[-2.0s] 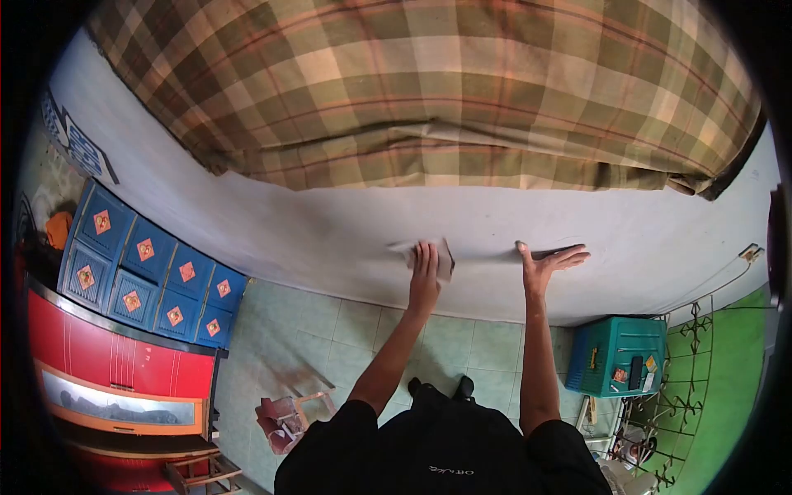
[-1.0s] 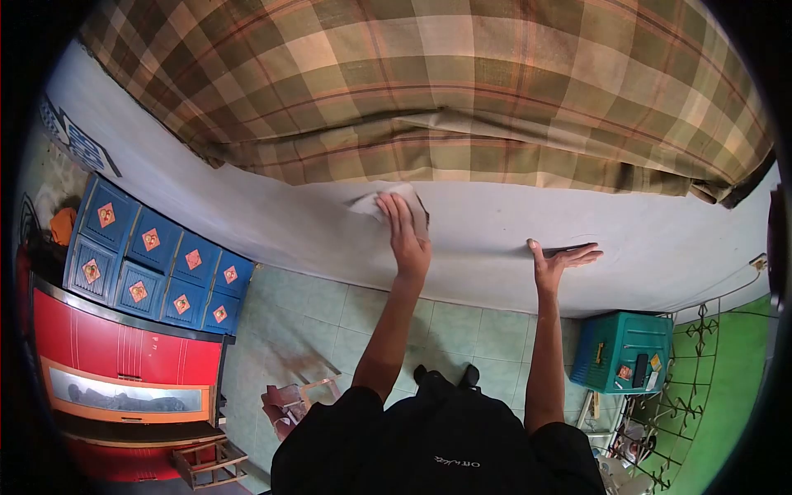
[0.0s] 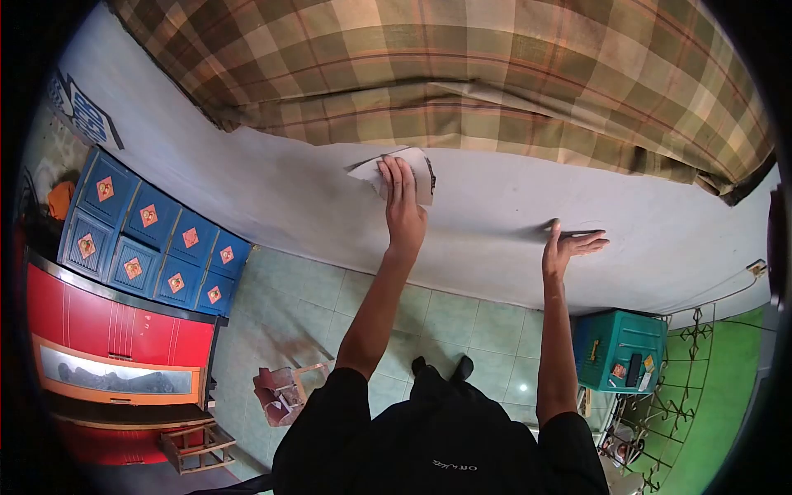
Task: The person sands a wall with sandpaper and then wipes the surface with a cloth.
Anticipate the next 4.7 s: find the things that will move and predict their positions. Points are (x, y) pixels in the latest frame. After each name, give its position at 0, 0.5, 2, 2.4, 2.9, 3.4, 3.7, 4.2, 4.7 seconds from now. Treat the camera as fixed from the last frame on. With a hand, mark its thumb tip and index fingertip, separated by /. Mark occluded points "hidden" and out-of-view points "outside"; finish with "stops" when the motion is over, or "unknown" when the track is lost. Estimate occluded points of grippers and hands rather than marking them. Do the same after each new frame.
brown sandpaper sheet with white backing: (396, 173) (397, 168) (409, 169) (419, 212) (416, 201) (404, 191) (398, 168) (421, 170) (460, 180)
left hand: (414, 202)/(405, 162) (410, 190)/(405, 150) (419, 191)/(419, 150) (423, 222)/(430, 193) (423, 216)/(426, 187) (421, 199)/(415, 175) (424, 179)/(415, 156) (448, 181)/(440, 154) (470, 198)/(478, 174)
right hand: (553, 220)/(601, 231) (579, 201)/(609, 190) stops

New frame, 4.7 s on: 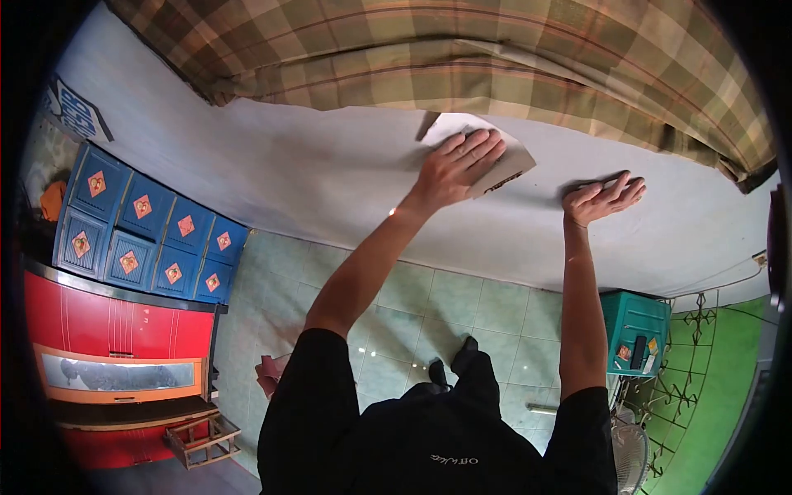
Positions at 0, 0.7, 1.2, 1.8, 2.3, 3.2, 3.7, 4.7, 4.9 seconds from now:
brown sandpaper sheet with white backing: (479, 151) (473, 202) (442, 182) (430, 207) (411, 203) (409, 188) (390, 164) (395, 168) (409, 206)
left hand: (490, 170)/(500, 145) (479, 211)/(491, 194) (471, 192)/(461, 167) (452, 213)/(439, 195) (429, 213)/(421, 194) (428, 200)/(418, 179) (419, 175)/(406, 154) (417, 186)/(408, 164) (423, 216)/(419, 197)
right hand: (600, 181)/(628, 169) (600, 183)/(628, 170) (599, 183)/(627, 169) (598, 181)/(627, 168) (598, 182)/(627, 168) (595, 179)/(626, 168) (533, 169)/(556, 148) stops

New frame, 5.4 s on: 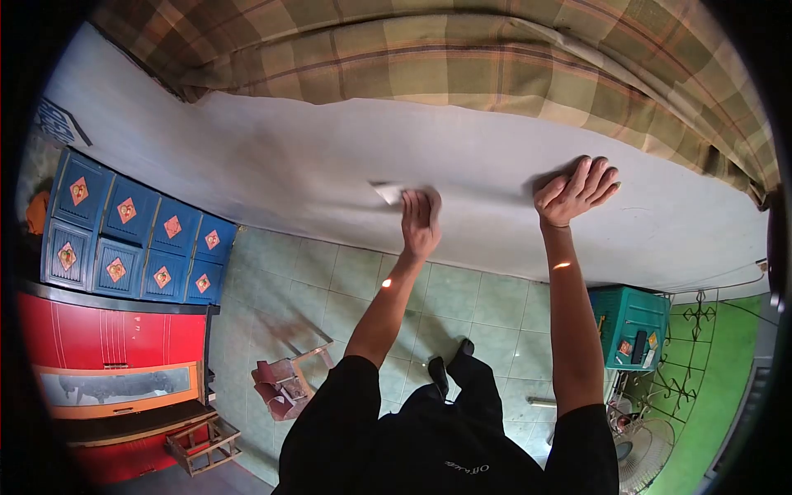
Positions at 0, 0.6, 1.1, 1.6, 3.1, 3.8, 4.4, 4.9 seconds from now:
brown sandpaper sheet with white backing: (410, 199) (422, 212) (415, 209) (395, 184) (400, 160) (417, 219) (432, 212) (438, 227)
left hand: (433, 209)/(427, 190) (436, 223)/(434, 203) (435, 216)/(430, 201) (424, 196)/(412, 174) (435, 175)/(423, 149) (425, 209)/(415, 206) (436, 194)/(451, 184) (428, 208)/(436, 195)

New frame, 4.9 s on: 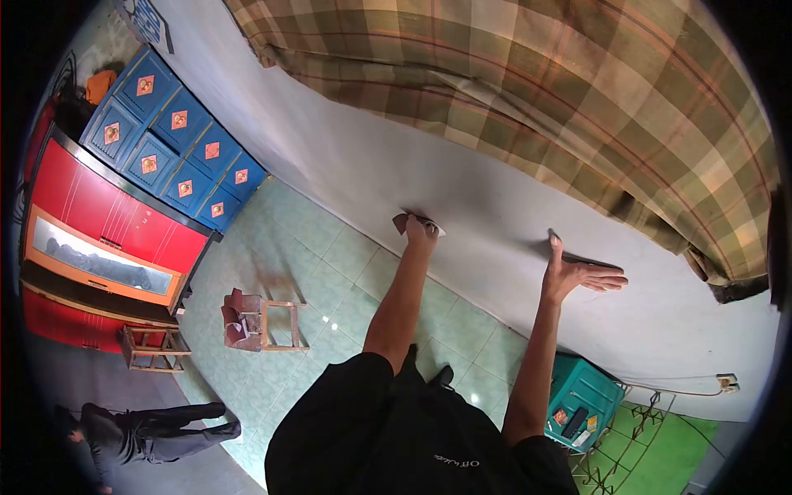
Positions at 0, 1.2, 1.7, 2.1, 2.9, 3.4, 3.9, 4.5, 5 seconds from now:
brown sandpaper sheet with white backing: (415, 225) (447, 257) (449, 259) (443, 252) (462, 227) (447, 223) (449, 232) stops
left hand: (411, 207)/(423, 200) (442, 247)/(455, 243) (444, 245)/(454, 240) (444, 236)/(451, 231) (467, 220)/(477, 215) (449, 215)/(462, 209) (451, 222)/(461, 215) (453, 227)/(464, 221) (456, 222)/(472, 218)
right hand: (555, 232)/(621, 272) (554, 259)/(604, 263) (551, 253)/(605, 264) (550, 240)/(619, 272) (556, 247)/(617, 274) unknown

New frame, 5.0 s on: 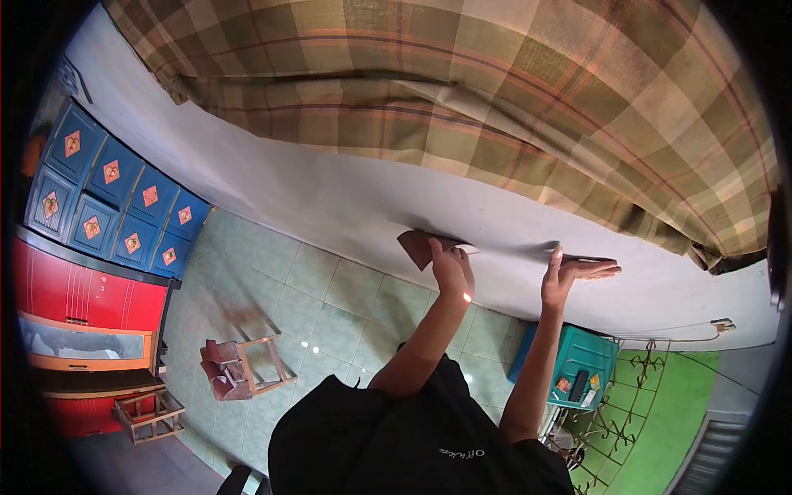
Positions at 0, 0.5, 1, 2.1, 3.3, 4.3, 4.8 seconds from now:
brown sandpaper sheet with white backing: (428, 247) (429, 247) (419, 238) (427, 192) (452, 303) (443, 217) (433, 227)
left hand: (427, 237)/(443, 227) (429, 241)/(441, 228) (424, 233)/(429, 226) (466, 217)/(449, 190) (447, 312)/(451, 303) (256, 150)/(248, 141) (257, 152)/(250, 143)
right hand: (555, 247)/(606, 260) (558, 253)/(559, 242) unknown

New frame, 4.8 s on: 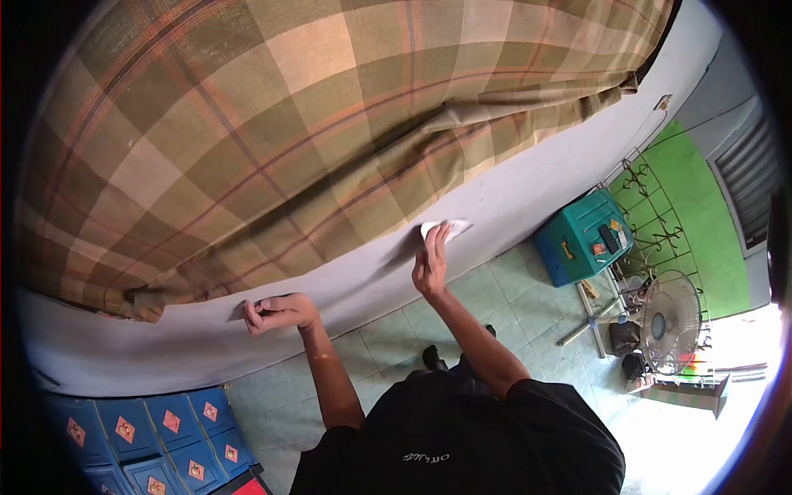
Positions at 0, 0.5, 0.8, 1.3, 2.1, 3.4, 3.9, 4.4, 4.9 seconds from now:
brown sandpaper sheet with white backing: (443, 231) (432, 244) (440, 208) (439, 205) (431, 247) (405, 223) (400, 223) (392, 227) (366, 248)
left hand: (261, 302)/(247, 300) (259, 298)/(245, 297) (265, 299)/(249, 299) (265, 300)/(252, 296) (265, 298)/(251, 296) (282, 289)/(251, 295) stops
right hand: (424, 249)/(432, 223) (426, 259)/(424, 229) (417, 227)/(422, 193) (414, 222)/(419, 187) (427, 257)/(424, 235) (386, 232)/(378, 203) (373, 243)/(370, 209) (373, 241)/(361, 208) (362, 270)/(343, 235)

